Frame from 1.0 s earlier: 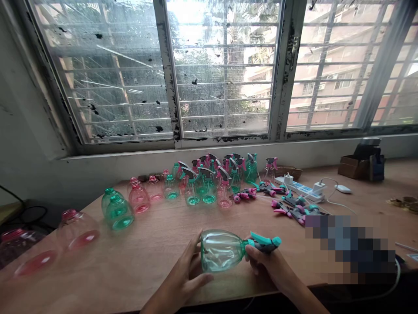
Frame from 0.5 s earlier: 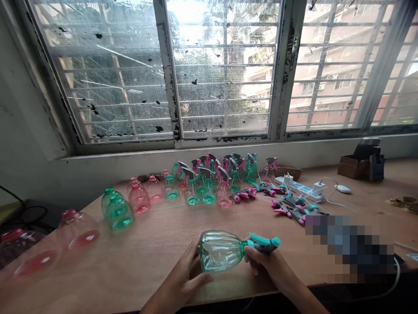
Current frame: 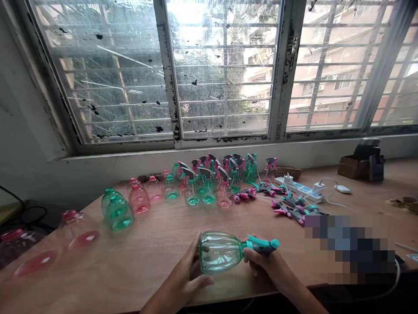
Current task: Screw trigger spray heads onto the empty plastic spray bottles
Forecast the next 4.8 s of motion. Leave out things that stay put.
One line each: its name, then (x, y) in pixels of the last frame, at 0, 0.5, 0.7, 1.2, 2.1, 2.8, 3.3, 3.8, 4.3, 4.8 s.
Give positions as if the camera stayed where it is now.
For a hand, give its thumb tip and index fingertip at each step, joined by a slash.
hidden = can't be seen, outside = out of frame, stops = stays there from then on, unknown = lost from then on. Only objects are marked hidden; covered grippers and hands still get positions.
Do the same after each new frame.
left hand: (212, 279)/(202, 230) (209, 275)/(199, 229) (211, 276)/(199, 228) (210, 275)/(200, 230) (210, 277)/(203, 231) (209, 274)/(201, 232) (210, 273)/(200, 228) (209, 273)/(199, 230) (208, 269)/(200, 229) (208, 269)/(202, 231)

